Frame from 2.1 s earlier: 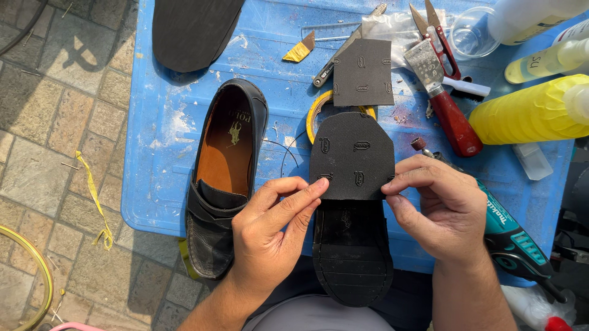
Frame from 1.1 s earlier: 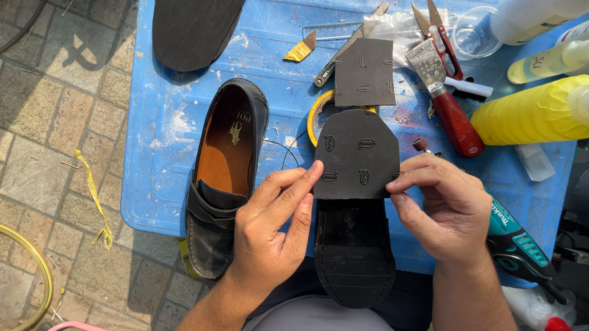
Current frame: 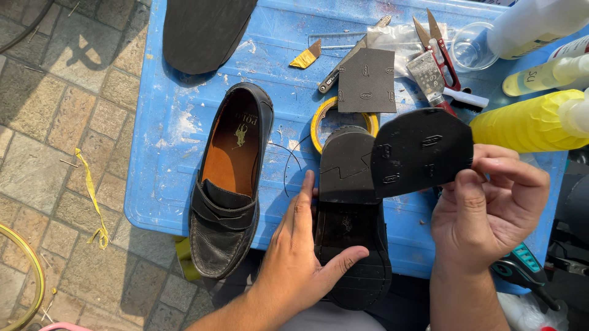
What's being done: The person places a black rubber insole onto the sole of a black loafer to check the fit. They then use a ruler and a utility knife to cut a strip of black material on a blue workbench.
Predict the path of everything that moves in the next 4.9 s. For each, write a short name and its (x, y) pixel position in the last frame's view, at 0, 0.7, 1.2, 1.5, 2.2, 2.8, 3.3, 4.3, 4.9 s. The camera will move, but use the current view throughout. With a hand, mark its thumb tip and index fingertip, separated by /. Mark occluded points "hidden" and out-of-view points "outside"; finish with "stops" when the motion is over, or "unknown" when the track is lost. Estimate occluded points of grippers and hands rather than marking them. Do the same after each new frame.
black rubber heel pad, rounded: (421, 152) (364, 139) (379, 155) (394, 166) (392, 129) (383, 145) (387, 145) (341, 199) (342, 197)
black rubber heel pad, angular: (367, 82) (367, 82) (367, 82) (367, 82) (367, 82) (367, 82) (367, 82) (367, 82) (366, 69)
black leather loafer: (230, 181) (230, 181) (220, 168) (185, 112) (177, 111) stops
black leather loafer: (351, 217) (330, 186) (330, 186) (330, 186) (322, 178) (258, 154) (252, 152) stops
left hand: (366, 252)/(302, 175) (317, 199)/(295, 150) (248, 192)/(180, 122) (217, 143)/(143, 69) (354, 232)/(282, 145) (215, 155)/(250, 142) (263, 181)/(210, 124) (362, 229)/(344, 189) (358, 223)/(347, 187)
right hand: (460, 170)/(487, 170) (384, 184)/(384, 168) (406, 191)/(414, 170) (431, 195)/(425, 182) (422, 172)/(426, 144) (406, 186)/(411, 168) (415, 183)/(442, 155) (414, 145)/(428, 115) (362, 104)/(385, 61)

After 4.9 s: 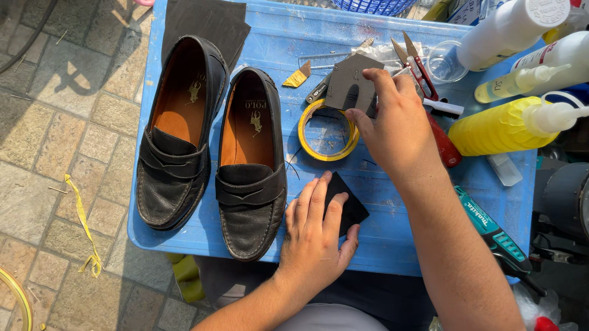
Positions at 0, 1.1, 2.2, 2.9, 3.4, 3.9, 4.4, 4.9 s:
black rubber heel pad, rounded: (339, 204) (327, 212) (338, 209) (338, 209) (338, 209) (338, 209) (340, 209) (320, 208)
black rubber heel pad, angular: (353, 85) (408, 118) stops
yellow tape roll: (329, 130) (329, 130) (363, 119) (370, 117) (367, 120) (367, 119) (373, 117) (373, 117)
clear plastic ruler: (337, 60) (337, 60) hidden hidden (344, 19) (296, 12) (359, 236) (336, 222)
left hand: (356, 228)/(342, 194) (301, 75)/(303, 66) (310, 75)/(307, 49) (290, 51)/(315, 12) outside outside (338, 189)/(316, 161) (336, 241)/(324, 194)
right hand: (351, 116)/(369, 76) (323, 190)/(344, 169) (357, 160)/(362, 147) (349, 157)/(362, 146) (349, 160)/(362, 149) (353, 154)/(362, 138) (370, 217)/(366, 193) (352, 238)/(353, 211)

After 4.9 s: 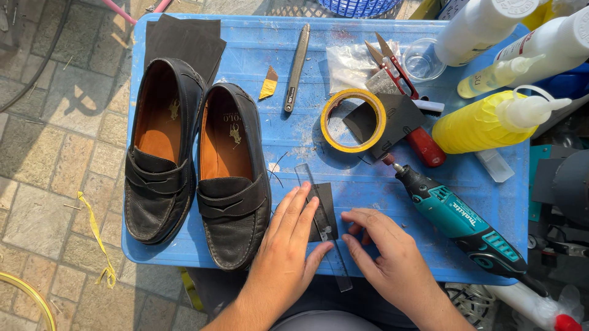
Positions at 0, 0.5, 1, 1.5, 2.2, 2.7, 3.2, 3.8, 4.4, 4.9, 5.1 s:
black rubber heel pad, rounded: (313, 213) (312, 215) (313, 216) (312, 215) (314, 216) (316, 205) (317, 202) (319, 201) (316, 189) (316, 187) (321, 186)
clear plastic ruler: (324, 228) (327, 229) (326, 230) (327, 231) (333, 226) (337, 210) (331, 211) (333, 210) (328, 197) stops
left hand: (330, 246)/(314, 199) (332, 251)/(327, 195) (332, 256)/(318, 192) (332, 258)/(326, 195) (341, 249)/(310, 194) (334, 233)/(304, 187) (331, 237)/(310, 188) (341, 230)/(314, 180) (333, 218)/(304, 171) (328, 220)/(305, 175) (333, 218)/(312, 173)
right hand: (346, 243)/(345, 215) (343, 242)/(344, 216) (341, 238)/(343, 212) (342, 243)/(341, 216) (349, 240)/(349, 214) (344, 244)/(349, 215) (339, 245)/(345, 213) (346, 246)/(353, 215) (339, 229)/(347, 203) stops

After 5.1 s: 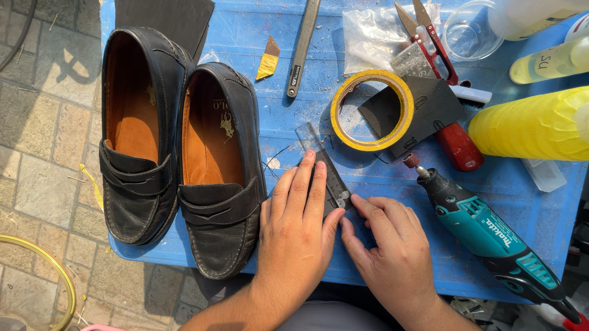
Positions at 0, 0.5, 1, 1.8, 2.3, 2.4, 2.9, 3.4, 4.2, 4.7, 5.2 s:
grey metal utility knife: (304, 44) (304, 44) (304, 44) (304, 44) (304, 44) (304, 44) (304, 44) (304, 44) (387, 157) (391, 198) (391, 208)
left hand: (339, 215)/(318, 165) (342, 214)/(316, 167) (348, 218)/(314, 165) (347, 218)/(314, 166) (348, 219)/(314, 166) (348, 219)/(313, 166) (351, 219)/(315, 165) (358, 215)/(318, 159) (360, 212)/(319, 159) (355, 216)/(318, 160) (358, 218)/(321, 160)
right hand: (344, 225)/(355, 196) (345, 229)/(356, 200) (346, 234)/(357, 206) (347, 232)/(357, 207) (347, 232)/(357, 206) (346, 233)/(356, 206) (347, 235)/(357, 205) (295, 72)/(311, 57) (404, 185)/(401, 126) (400, 221)/(395, 199) (387, 219)/(382, 193)

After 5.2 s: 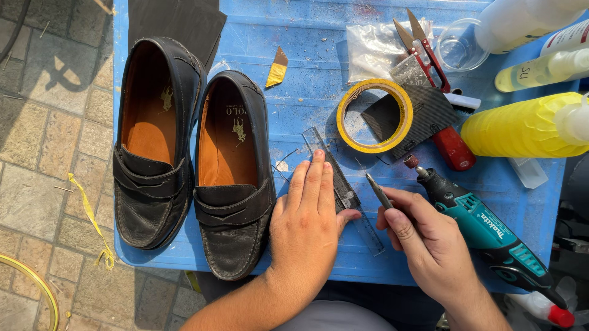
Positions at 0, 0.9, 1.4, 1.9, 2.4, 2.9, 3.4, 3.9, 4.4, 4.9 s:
grey metal utility knife: (390, 208) (391, 204) (366, 181) (354, 181) (348, 177) (343, 178) (338, 178) (339, 178) (340, 179) (347, 180)
left hand: (359, 219)/(323, 163) (359, 218)/(324, 164) (359, 217)/(326, 164) (356, 217)/(326, 162) (352, 217)/(326, 162) (345, 210)/(327, 167) (346, 212)/(326, 169) (346, 216)/(327, 170) (345, 211)/(325, 169) (337, 211)/(325, 167)
right hand: (386, 219)/(380, 195) (393, 217)/(398, 218) (367, 205)/(372, 161) (360, 209)/(358, 159) (354, 211)/(353, 161) (356, 219)/(351, 163) (358, 225)/(349, 169) (359, 227)/(351, 170) (362, 230)/(351, 173) (351, 211)/(362, 195)

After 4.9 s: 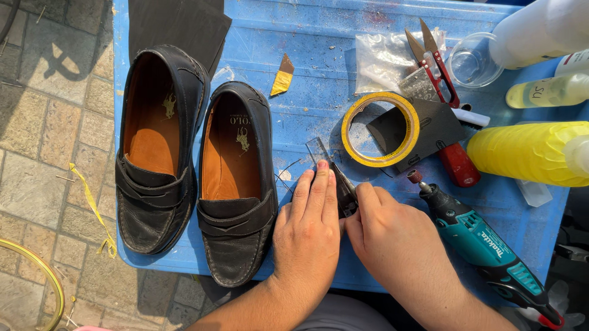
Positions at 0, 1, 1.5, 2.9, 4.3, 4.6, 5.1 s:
grey metal utility knife: (349, 188) (348, 184) (350, 187) (356, 198) (361, 208) (362, 209) (363, 213)
left hand: (337, 216)/(327, 172) (342, 214)/(330, 173) (349, 215)/(331, 174) (353, 222)/(332, 174) (356, 225)/(330, 173) stops
right hand: (352, 217)/(363, 201) (351, 208)/(366, 205) (353, 208)/(368, 210) (361, 220)/(376, 219) (365, 229)/(380, 225) (366, 231)/(380, 227) (365, 233)/(380, 230)

